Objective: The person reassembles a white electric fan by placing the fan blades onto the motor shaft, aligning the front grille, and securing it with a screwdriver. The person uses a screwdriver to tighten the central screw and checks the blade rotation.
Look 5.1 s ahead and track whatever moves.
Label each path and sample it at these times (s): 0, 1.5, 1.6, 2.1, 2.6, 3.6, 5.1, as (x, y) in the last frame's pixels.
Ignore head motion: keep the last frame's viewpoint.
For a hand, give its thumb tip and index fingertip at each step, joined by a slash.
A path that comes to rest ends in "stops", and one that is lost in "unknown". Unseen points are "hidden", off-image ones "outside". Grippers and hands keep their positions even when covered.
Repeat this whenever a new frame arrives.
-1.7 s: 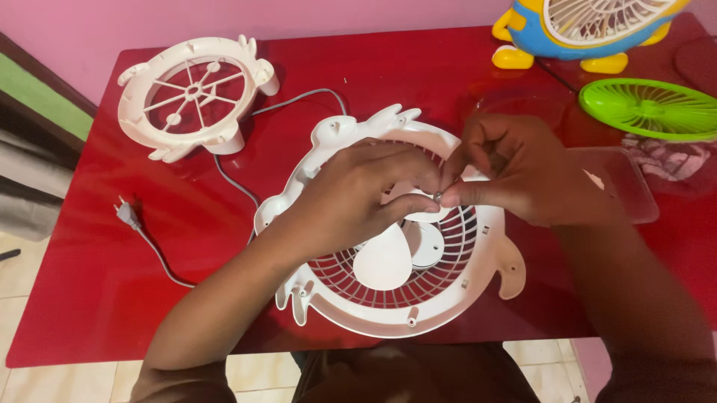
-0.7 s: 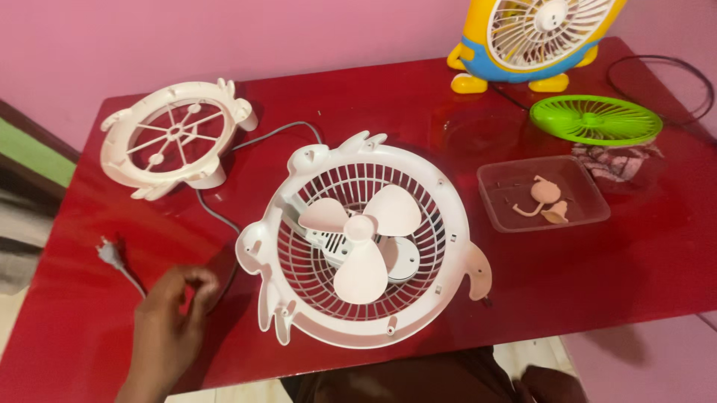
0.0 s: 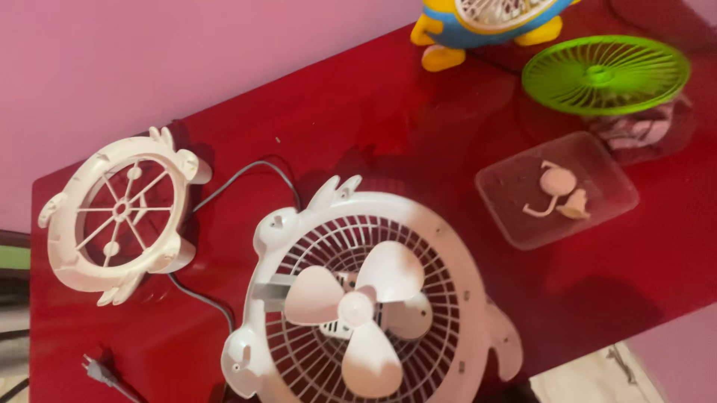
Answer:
red and black screwdriver: hidden hidden hidden hidden (437, 199) (366, 258) (387, 316)
small metal screw: hidden hidden hidden (344, 320) (340, 310) (344, 320) (379, 364)
left hand: (245, 395)/(244, 384) outside outside (341, 332)/(339, 317) (335, 320)/(330, 310) (341, 329)/(316, 302) (384, 354)/(379, 331)
right hand: (530, 361)/(543, 366) (558, 359)/(566, 352) (517, 310)/(526, 297) (439, 281)/(440, 254) (488, 218)/(495, 80) (394, 299)/(413, 134) (394, 332)/(380, 276)

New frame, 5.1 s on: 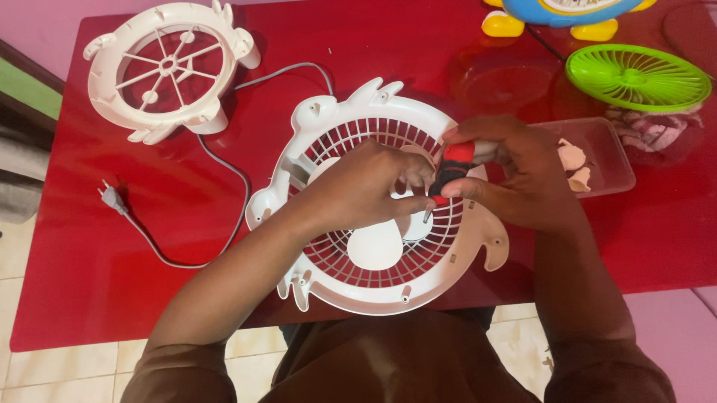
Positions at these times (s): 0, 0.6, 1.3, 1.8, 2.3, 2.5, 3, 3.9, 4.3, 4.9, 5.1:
red and black screwdriver: (448, 176) (444, 178) (445, 179) (444, 189) (447, 194) (447, 186) (444, 190) (441, 203) (444, 199) (450, 203) (448, 209)
small metal screw: (426, 218) (425, 220) (422, 225) (423, 230) (423, 230) (425, 230) (423, 227) (422, 231) stops
left hand: (434, 209)/(432, 193) (427, 209)/(425, 197) (444, 175)/(449, 125) (456, 194)/(464, 160) (454, 191)/(471, 166) (447, 193)/(464, 169) (452, 192)/(465, 158) (459, 199)/(466, 179) (464, 214)/(472, 187) (464, 213)/(462, 190) (456, 208)/(479, 195)
right hand: (448, 192)/(456, 137) (440, 199)/(447, 145) (434, 203)/(446, 143) (450, 204)/(453, 161) (441, 212)/(437, 163) (435, 215)/(432, 170) (439, 217)/(436, 165) (440, 224)/(433, 176) (442, 233)/(437, 183) (445, 237)/(444, 186) (446, 241)/(442, 205)

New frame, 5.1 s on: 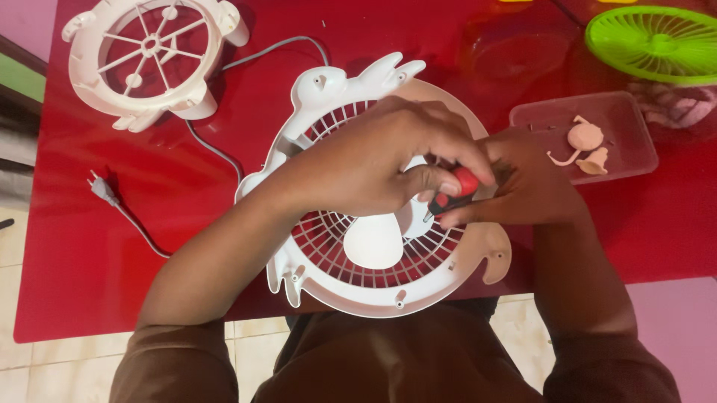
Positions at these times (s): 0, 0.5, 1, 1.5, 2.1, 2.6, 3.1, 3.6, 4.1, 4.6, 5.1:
left hand: (460, 193)/(485, 179) (461, 211)/(478, 193) (470, 200)/(474, 177) (467, 207)/(474, 177) (478, 208)/(473, 176) (481, 230)/(486, 196) (468, 221)/(491, 206) (468, 215)/(489, 201) (472, 209)/(490, 199) (482, 222)/(486, 198) (477, 219)/(476, 191)
right hand: (450, 226)/(446, 188) (455, 233)/(448, 190) (453, 226)/(449, 189) (443, 228)/(445, 198) (434, 228)/(445, 194) (445, 232)/(445, 197) (460, 224)/(457, 195) (455, 228)/(455, 200) (448, 233)/(448, 208) (437, 229)/(434, 193) (428, 230)/(426, 182)

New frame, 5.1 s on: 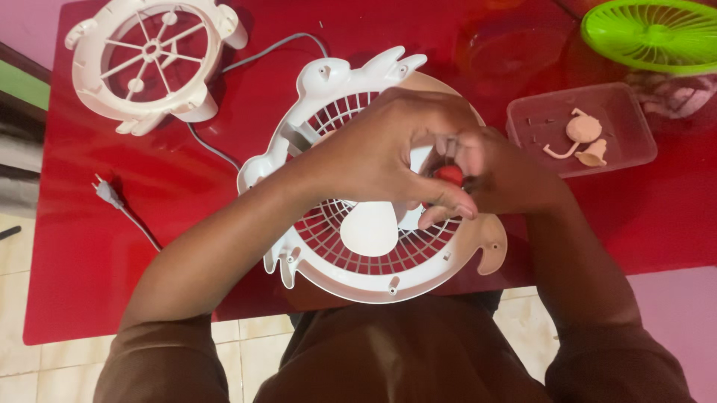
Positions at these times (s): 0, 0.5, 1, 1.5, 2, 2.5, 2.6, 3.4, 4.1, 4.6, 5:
red and black screwdriver: (447, 180) (446, 200) (449, 196) (454, 189) (458, 198) (455, 177) (458, 169) (469, 136) (478, 127) (496, 142) (521, 140)
white three-blade fan propeller: (372, 189) (372, 189) (372, 189) (372, 189) (372, 189) (372, 189) (372, 189) (372, 189) (372, 189) (355, 166) (368, 169)
small metal screw: hidden hidden hidden hidden hidden hidden hidden (262, 184) (251, 173) (310, 177) (317, 170)
left hand: (469, 209)/(468, 181) (464, 213)/(480, 213) (472, 216)/(482, 191) (469, 218)/(477, 197) (466, 222)/(478, 208) (437, 185)/(473, 146) (393, 168)/(423, 107) (256, 176)/(248, 167) (242, 184)/(235, 177) (316, 183)/(320, 182) (333, 176)/(319, 181)
right hand: (423, 223)/(420, 175) (435, 229)/(425, 191) (450, 229)/(440, 190) (457, 225)/(458, 191) (464, 223)/(463, 197) (446, 208)/(438, 176) (444, 201)/(435, 176) (461, 135)/(459, 129) (465, 134)/(461, 124) (491, 146)/(478, 110) (505, 152)/(479, 109)

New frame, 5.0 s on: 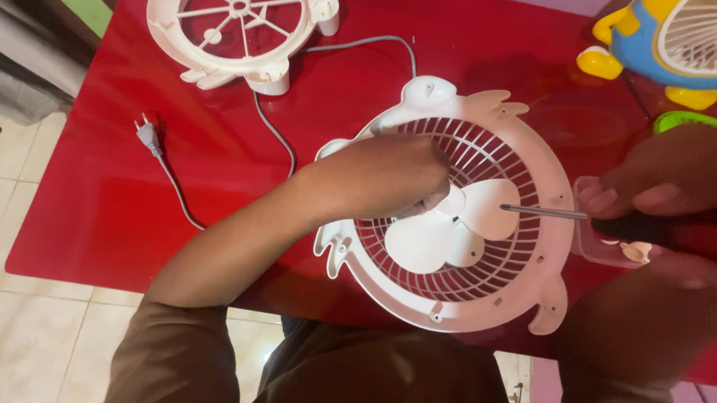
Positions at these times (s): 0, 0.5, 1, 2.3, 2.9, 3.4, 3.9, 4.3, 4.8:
red and black screwdriver: (633, 225) (538, 168) (526, 149) (518, 161) (474, 176) (476, 172) (476, 172) (471, 168) (471, 159)
left hand: (414, 195)/(402, 197) (423, 217)/(426, 212) (425, 220)/(430, 210) (411, 217)/(449, 173) (426, 172)/(447, 142) (457, 167)/(478, 143) (466, 171)/(484, 148) (472, 194)/(499, 148) (490, 187)/(506, 141)
right hand: (610, 230)/(599, 183) (516, 200)/(519, 157) (496, 180)/(501, 152) (490, 192)/(492, 163) (450, 213)/(449, 179) (451, 210)/(458, 174) (452, 209)/(460, 164) (445, 211)/(440, 150) (447, 196)/(449, 160)

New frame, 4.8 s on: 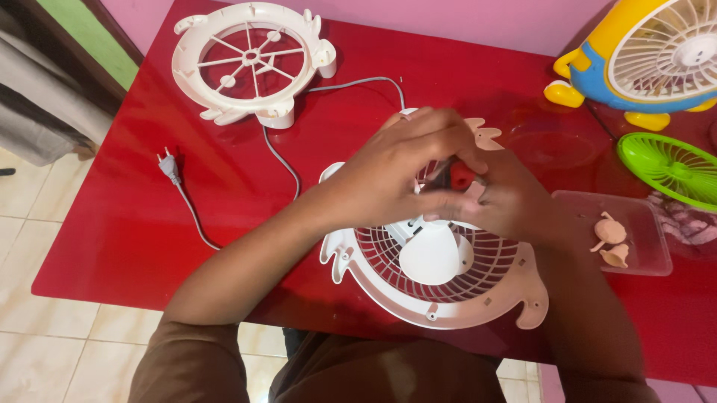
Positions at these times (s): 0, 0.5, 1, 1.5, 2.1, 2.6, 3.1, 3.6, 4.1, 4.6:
red and black screwdriver: (450, 182) (449, 190) (448, 198) (449, 198) (449, 194) (449, 192) (446, 192) (445, 188) (446, 195) (448, 193)
left hand: (467, 204)/(476, 165) (472, 193)/(483, 172) (477, 196)/(487, 176) (473, 187)/(493, 170) (471, 186)/(492, 172) (471, 191)/(492, 178) (472, 182)/(493, 170) (470, 179)/(482, 167) (474, 182)/(475, 167) (473, 190)/(480, 177)
right hand: (433, 216)/(433, 185) (441, 216)/(444, 182) (443, 221)/(439, 176) (449, 218)/(437, 168) (451, 218)/(451, 188) (449, 219)/(446, 183) (448, 220)/(446, 190) (442, 220)/(444, 193) (445, 220)/(449, 196) (443, 226)/(443, 195)

